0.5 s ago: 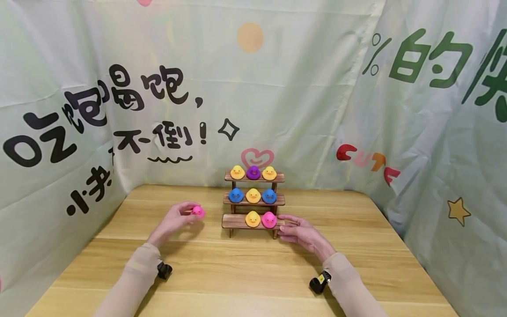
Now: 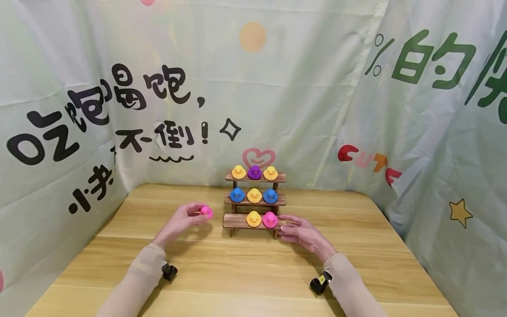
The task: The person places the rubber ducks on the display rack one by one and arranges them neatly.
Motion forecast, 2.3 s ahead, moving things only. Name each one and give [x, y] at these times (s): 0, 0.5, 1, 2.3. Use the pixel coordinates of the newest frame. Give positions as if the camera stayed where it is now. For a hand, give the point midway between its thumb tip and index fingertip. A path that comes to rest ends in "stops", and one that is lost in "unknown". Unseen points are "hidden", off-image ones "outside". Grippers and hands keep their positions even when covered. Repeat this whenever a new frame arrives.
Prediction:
pink rubber duck: [206, 211] [217, 213] [227, 215] [237, 217]
left hand: [212, 213] [223, 215] [233, 217] [242, 220]

